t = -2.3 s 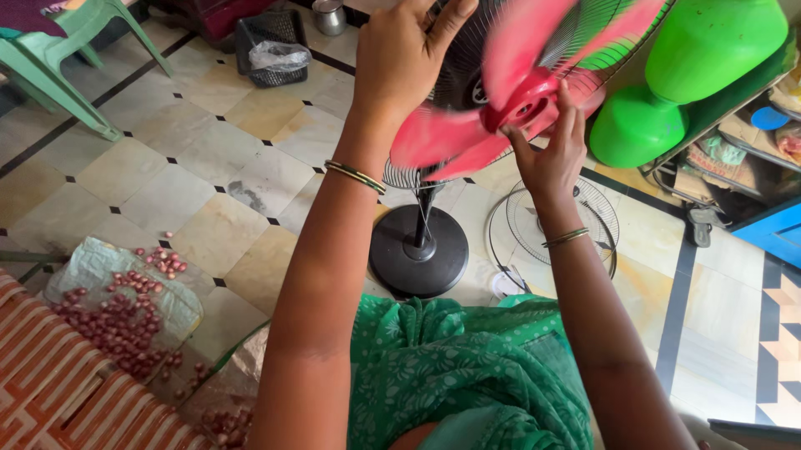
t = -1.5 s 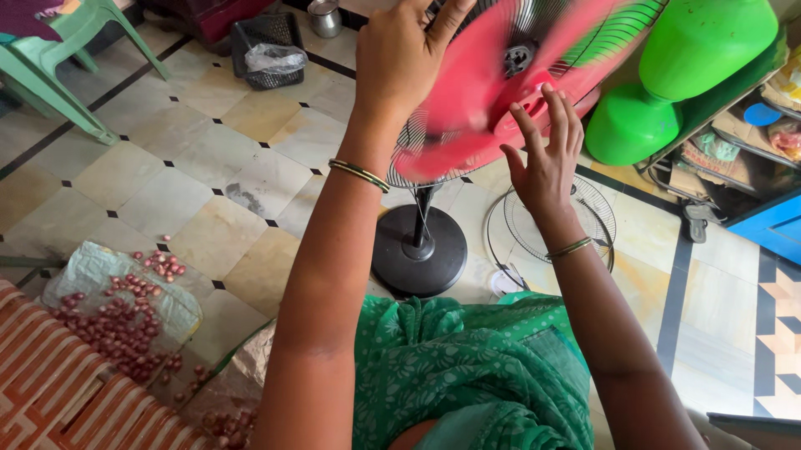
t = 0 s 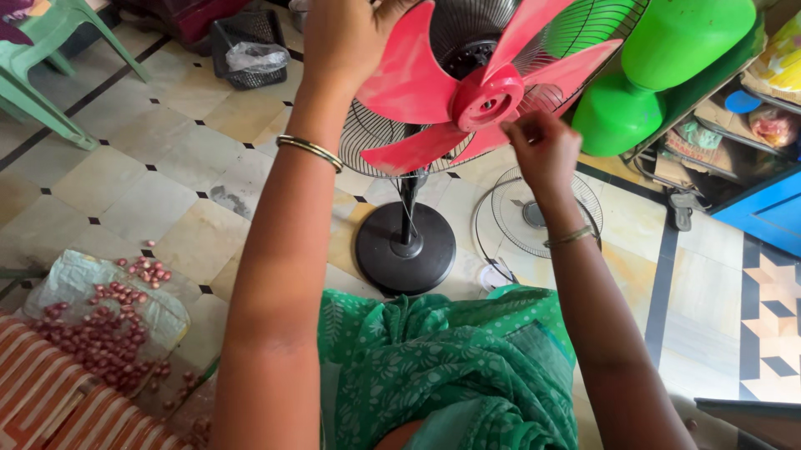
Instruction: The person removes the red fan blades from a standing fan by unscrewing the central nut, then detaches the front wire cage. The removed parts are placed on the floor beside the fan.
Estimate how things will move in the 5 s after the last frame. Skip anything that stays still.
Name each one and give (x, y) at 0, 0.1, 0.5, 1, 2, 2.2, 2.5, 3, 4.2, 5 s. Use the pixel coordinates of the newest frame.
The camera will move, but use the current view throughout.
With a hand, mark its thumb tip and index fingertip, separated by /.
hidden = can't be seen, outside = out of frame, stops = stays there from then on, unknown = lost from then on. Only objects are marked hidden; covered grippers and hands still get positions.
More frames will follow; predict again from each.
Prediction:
black standing fan with rear wire cage: (458, 72) (460, 72) (480, 60) (480, 60) (480, 60) (477, 63) (473, 63) (466, 62) (468, 62) (451, 45)
left hand: outside outside (431, 154)/(409, 133) (470, 113)/(389, 76) (434, 95)/(322, 38) (419, 94)/(316, 20) (409, 95)/(333, 27) (407, 92)/(334, 24) outside (454, 7)/outside
right hand: (501, 123)/(518, 124) (510, 122)/(546, 93) (491, 117)/(546, 19) (500, 109)/(543, 12) (540, 109)/(643, 13) (547, 98)/outside (550, 85)/outside (548, 77)/(661, 2) (481, 117)/(541, 89) (462, 110)/(528, 76)

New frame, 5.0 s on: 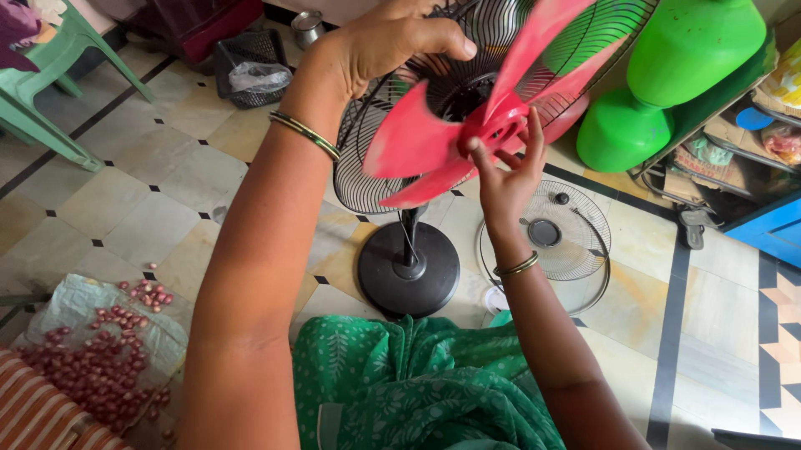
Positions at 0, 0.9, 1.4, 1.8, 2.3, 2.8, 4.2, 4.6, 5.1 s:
black standing fan with rear wire cage: (461, 100) (449, 117) (422, 120) (468, 106) (460, 112) (425, 131) (422, 133) (461, 112) (444, 130)
left hand: (461, 48)/outside (471, 38)/outside (475, 69)/(492, 3) (482, 75)/(498, 0) (473, 50)/outside (472, 65)/outside (475, 70)/(482, 0) (472, 85)/(493, 12) (474, 72)/(480, 11)
right hand: (469, 140)/(537, 106) (483, 169)/(534, 125) (472, 159)/(532, 107) (536, 124)/(477, 166) (519, 140)/(534, 132) (498, 156)/(486, 131) (485, 159)/(498, 113) (497, 144)/(517, 123) (513, 143)/(467, 192)

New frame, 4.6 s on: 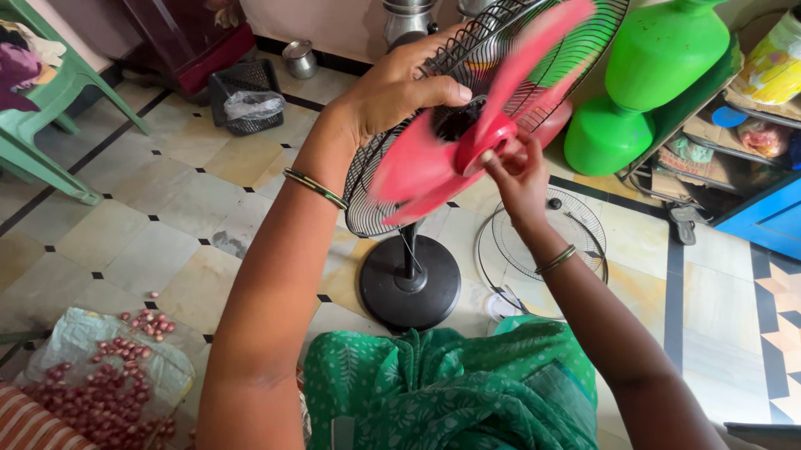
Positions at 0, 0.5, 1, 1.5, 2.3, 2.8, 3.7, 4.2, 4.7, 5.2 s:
red fan blades: (486, 144) (487, 149) (491, 147) (488, 147) (484, 141) (490, 142) (510, 133) (504, 125) (491, 142) (489, 139)
black standing fan with rear wire cage: (451, 122) (437, 138) (462, 120) (432, 140) (468, 105) (441, 126) (477, 110) (442, 132) (473, 108) (474, 102)
left hand: (460, 98)/(475, 30) (461, 86)/(462, 30) (460, 88)/(469, 27) (462, 94)/(470, 30) (457, 65)/(440, 29) (466, 55)/(451, 41) (501, 43)/(478, 25) (484, 39)/(467, 25) (454, 47)/(441, 31) (466, 55)/(449, 36)
right hand: (488, 153)/(506, 132) (503, 151)/(463, 201) (484, 172)/(479, 137) (500, 139)/(492, 154) (481, 179)/(479, 141) (492, 137)/(494, 151) (498, 167)/(515, 124) (523, 115)/(501, 145) (477, 181)/(490, 130) (457, 170)/(522, 107)

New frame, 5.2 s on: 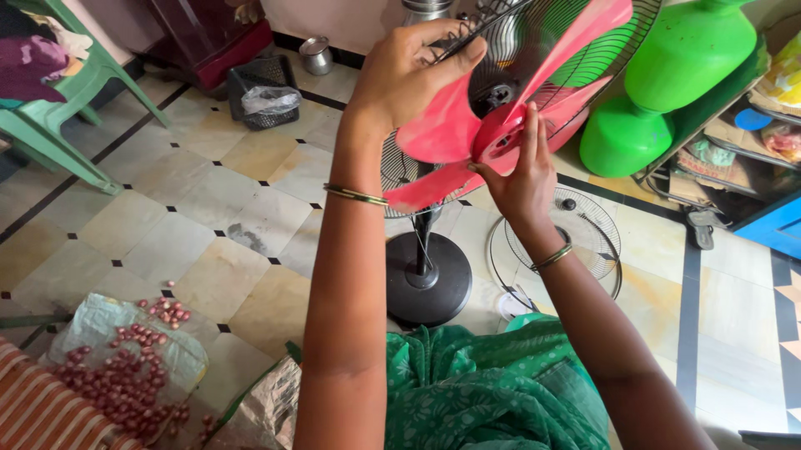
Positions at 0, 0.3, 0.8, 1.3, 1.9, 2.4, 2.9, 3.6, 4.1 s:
red fan blades: (502, 135) (500, 133) (506, 131) (502, 134) (509, 131) (491, 144) (463, 149) (468, 150) (470, 137)
black standing fan with rear wire cage: (488, 98) (476, 100) (488, 100) (501, 94) (501, 94) (497, 104) (481, 114) (462, 106) (437, 97)
left hand: (483, 49)/(465, 30) (484, 49)/(463, 37) (483, 32)/(459, 36) (438, 62)/(406, 30) (472, 162)/(429, 135) (496, 176)/(450, 153) (507, 168)/(418, 141) (498, 173)/(459, 123) (501, 149)/(455, 108)
right hand: (469, 166)/(537, 103) (529, 101)/(495, 148) (519, 142)/(515, 148) (517, 137)/(556, 72) (562, 117)/(616, 64) (694, 33)/(615, 50) (570, 119)/(554, 121) (492, 166)/(468, 160) (468, 156)/(441, 149)

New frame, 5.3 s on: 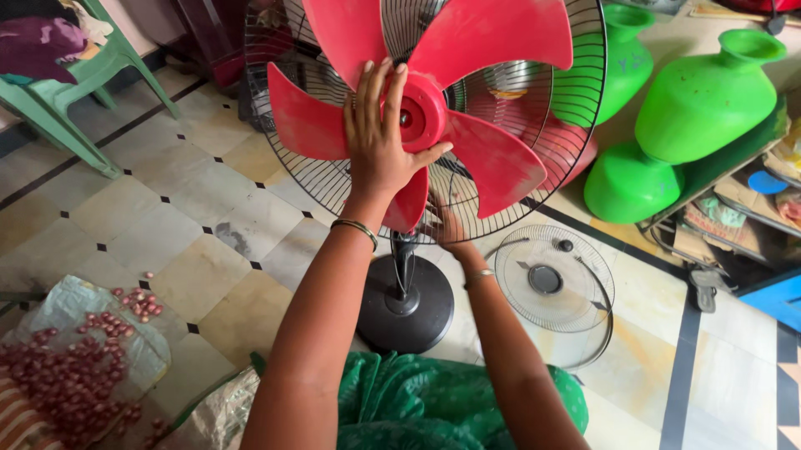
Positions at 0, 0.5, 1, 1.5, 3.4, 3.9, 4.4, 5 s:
red fan blades: (409, 112) (416, 102) (415, 110) (418, 127) (423, 170) (426, 168) (435, 175) (432, 179)
black standing fan with rear wire cage: (403, 60) (402, 66) (402, 66) (402, 66) (356, 131) (360, 135) (364, 140) (361, 146)
left hand: (454, 145)/(397, 69) (448, 152)/(375, 84) (436, 163)/(370, 90) (352, 115)/(305, 54) (284, 99)/(280, 72) unknown
right hand: (423, 229)/(429, 193) (514, 182)/(520, 170) (460, 164)/(489, 128) (396, 187)/(413, 106) (417, 199)/(406, 132) (432, 171)/(470, 129) (452, 194)/(470, 156) (454, 192)/(459, 157)

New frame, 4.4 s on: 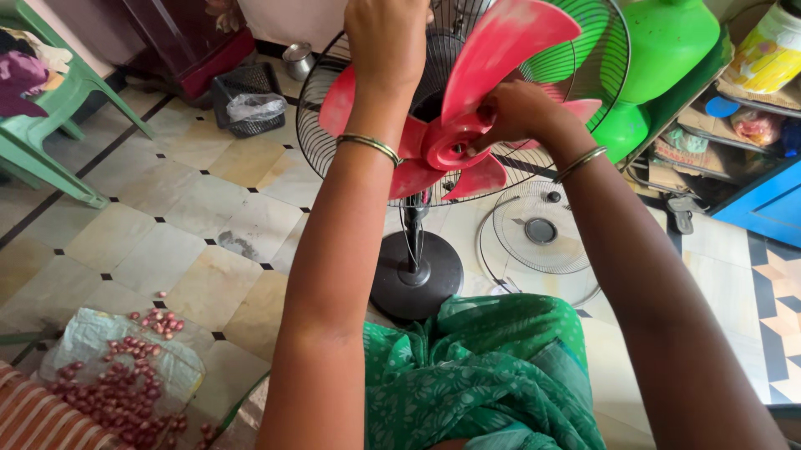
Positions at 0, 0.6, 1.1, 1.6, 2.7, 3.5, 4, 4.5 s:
red fan blades: (456, 141) (456, 145) (451, 144) (447, 144) (484, 115) (483, 117) (480, 122) (476, 119)
black standing fan with rear wire cage: (431, 105) (421, 113) (437, 98) (434, 95) (472, 75) (471, 78) (469, 83) (461, 79)
left hand: outside/(416, 5) (421, 4)/(411, 17) (421, 3)/outside (414, 6)/outside outside outside outside outside
right hand: (476, 155)/(485, 119) (479, 152)/(478, 121) (470, 161)/(473, 127) (465, 163)/(469, 132) (450, 126)/(515, 75) (452, 141)/(504, 89) (448, 141)/(503, 90) (468, 148)/(465, 115)

